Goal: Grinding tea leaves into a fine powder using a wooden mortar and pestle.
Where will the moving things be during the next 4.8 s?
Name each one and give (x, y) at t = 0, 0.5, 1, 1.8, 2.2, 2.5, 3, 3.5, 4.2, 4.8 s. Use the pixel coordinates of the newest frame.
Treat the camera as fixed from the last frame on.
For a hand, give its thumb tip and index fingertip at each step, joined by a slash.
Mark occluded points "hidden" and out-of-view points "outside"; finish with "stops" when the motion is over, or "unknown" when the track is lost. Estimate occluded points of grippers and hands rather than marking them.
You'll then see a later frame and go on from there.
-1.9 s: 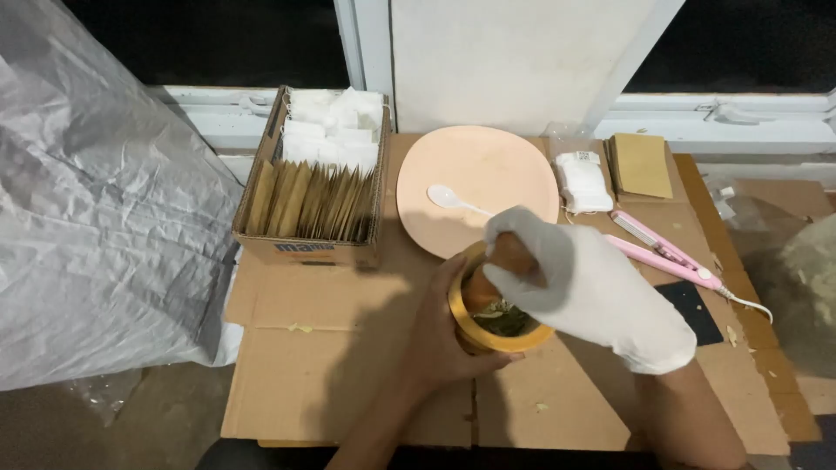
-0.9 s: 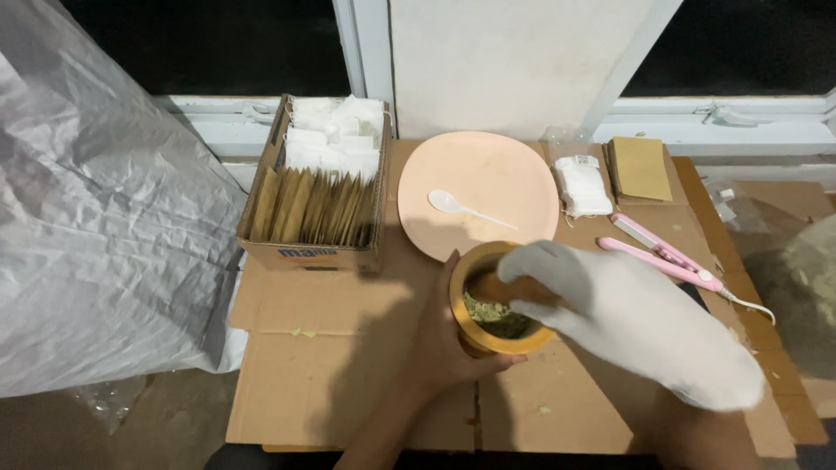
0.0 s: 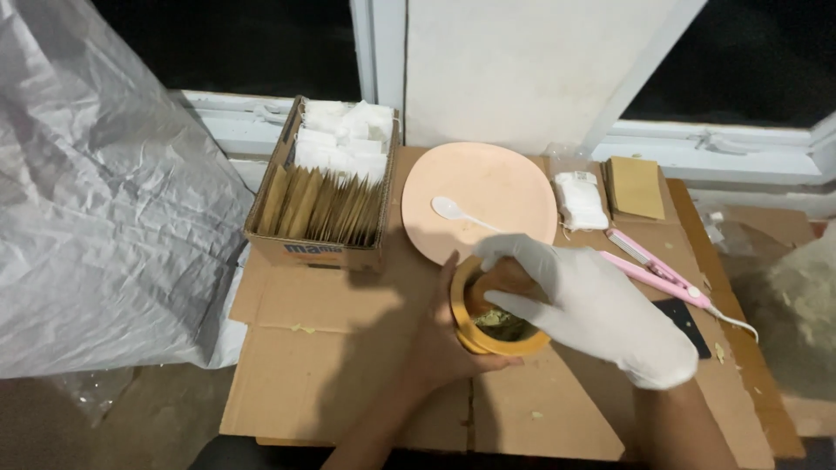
wooden pestle: (502, 282) (524, 321) (525, 311) (538, 291) (521, 290) (504, 290) (524, 294) (575, 292) (555, 295) (566, 295)
wooden mortar: (503, 305) (508, 329) (508, 306) stops
left hand: (521, 365)/(465, 258) (528, 383)/(509, 279) (520, 360)/(495, 257) (522, 344)/(511, 258) (517, 349)/(503, 257) (512, 345)/(507, 269) (506, 360)/(483, 257) (514, 362)/(494, 257) stops
right hand: (501, 297)/(485, 256) (520, 326)/(512, 292) (523, 334)/(553, 321) (533, 310)/(559, 279) (518, 306)/(517, 270) (499, 308)/(504, 269) (518, 306)/(541, 266) (574, 301)/(626, 262) (547, 300)/(552, 282) (561, 311)/(601, 271)

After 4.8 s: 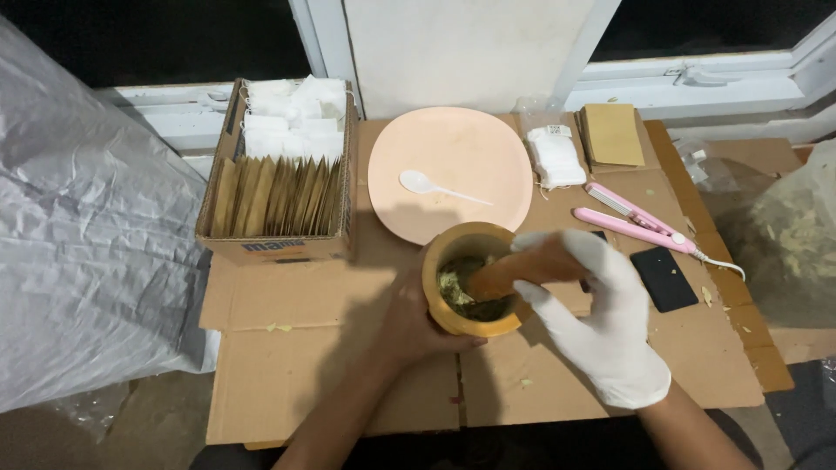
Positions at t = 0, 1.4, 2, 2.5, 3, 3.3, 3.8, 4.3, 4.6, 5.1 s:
wooden pestle: (525, 268) (495, 259) (483, 283) (491, 286) (508, 284) (495, 287) (518, 290) (524, 303) (523, 305) (532, 285)
wooden mortar: (475, 281) (475, 280) (474, 299) (469, 302) (470, 301) (476, 299) stops
left hand: (487, 335)/(454, 239) (484, 333)/(457, 235) (466, 361)/(443, 253) (469, 353)/(466, 251) (480, 348)/(480, 254) (477, 343)/(476, 258) (479, 350)/(466, 258) (479, 349)/(473, 266) (479, 354)/(472, 262) (478, 347)/(471, 260)
right hand: (523, 285)/(557, 238) (497, 279)/(544, 228) (484, 302)/(503, 267) (495, 313)/(515, 264) (514, 309)/(541, 268) (490, 308)/(505, 273) (514, 305)/(536, 269) (526, 306)/(549, 291) (522, 322)/(558, 275) (536, 296)/(589, 240)

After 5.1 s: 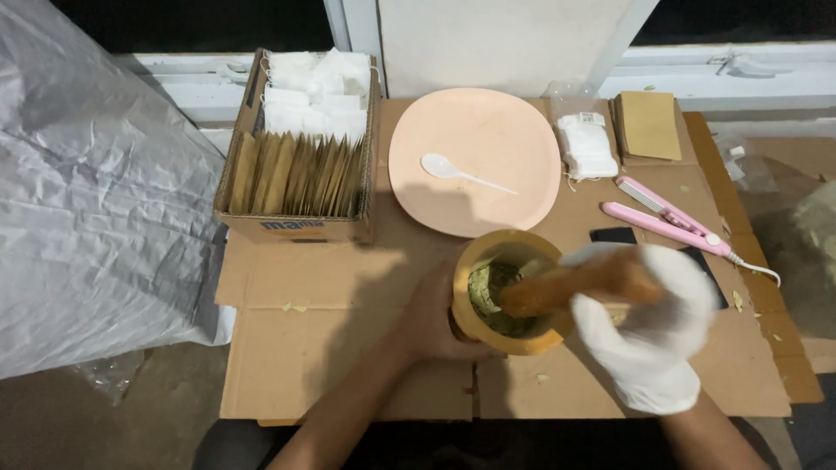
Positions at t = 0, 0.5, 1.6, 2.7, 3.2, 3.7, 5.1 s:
wooden pestle: (575, 283) (544, 268) (527, 286) (567, 285) (555, 305) (557, 286) (545, 290)
left hand: (506, 343)/(502, 252) (508, 345)/(509, 254) (508, 339)/(508, 254) (507, 349)/(495, 245) (509, 344)/(495, 240) (504, 341)/(482, 238) (509, 343)/(483, 233)
right hand: (576, 295)/(648, 239) (538, 273)/(579, 198) (504, 314)/(540, 264) (548, 296)/(574, 244) (535, 324)/(546, 282) (536, 296)/(563, 253) (527, 298)/(549, 271)

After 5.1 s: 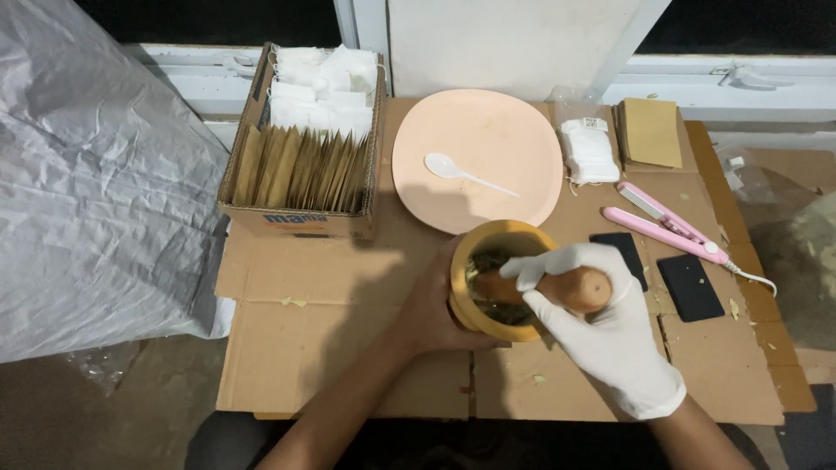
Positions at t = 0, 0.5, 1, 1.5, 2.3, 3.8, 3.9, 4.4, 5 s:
wooden pestle: (546, 287) (543, 304) (540, 281) (540, 280) (513, 264) (530, 273) (524, 263) (504, 259) (503, 260)
wooden mortar: (506, 282) (508, 288) (504, 286) (504, 288) (502, 278) (496, 277) (498, 273) (497, 268) (497, 266)
left hand: (508, 340)/(485, 231) (513, 345)/(497, 237) (501, 342)/(479, 236) (496, 348)/(483, 244) (508, 335)/(502, 229) (494, 342)/(466, 218) (493, 335)/(463, 216) (494, 334)/(464, 233) (495, 327)/(470, 225)
right hand: (527, 295)/(550, 269) (520, 311)/(541, 286) (508, 280)/(530, 258) (490, 287)/(516, 275) (544, 227)/(551, 285) (540, 266)/(548, 315) (517, 250)/(527, 301) (515, 252)/(522, 301) (541, 246)/(548, 286)

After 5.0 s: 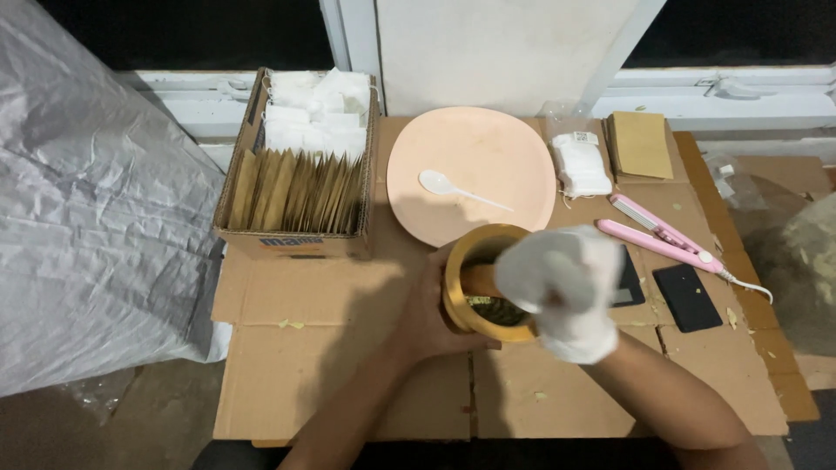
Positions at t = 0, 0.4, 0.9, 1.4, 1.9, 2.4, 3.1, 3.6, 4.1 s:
wooden pestle: (504, 281) (506, 293) (539, 277) (558, 304) (526, 268) (501, 266) (524, 271) (493, 281) (521, 269)
left hand: (498, 346)/(470, 244) (497, 355)/(462, 257) (503, 334)/(457, 220) (501, 340)/(456, 236) (503, 343)/(463, 222) (489, 341)/(447, 230) (497, 356)/(452, 232) (490, 320)/(476, 223) (504, 346)/(451, 240)
right hand: (541, 266)/(550, 306) (564, 271)/(544, 316) (621, 314)/(584, 337) (630, 358)/(621, 353) (542, 264)/(527, 304) (535, 237)/(528, 281) (574, 241)/(570, 300) (516, 264)/(513, 311) (554, 266)/(556, 312)

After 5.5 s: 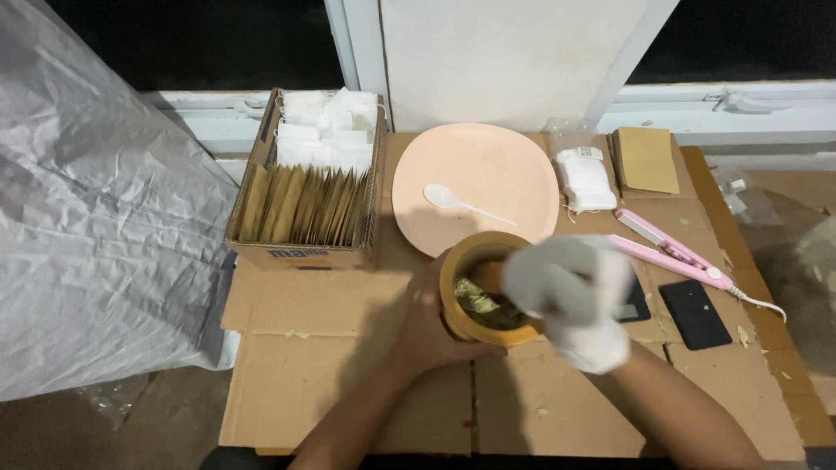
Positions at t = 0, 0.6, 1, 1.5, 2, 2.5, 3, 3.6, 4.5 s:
wooden pestle: (512, 281) (508, 284) (518, 281) (525, 282) (533, 278) (534, 277) (519, 279) (509, 276) (501, 291)
right hand: (505, 271)/(512, 322) (523, 274)/(526, 319) (532, 235)/(528, 282) (556, 220)/(549, 260) (574, 218)/(558, 268) (574, 238)/(572, 286) (543, 207)/(531, 258) (537, 225)/(524, 267) (543, 240)/(524, 283)

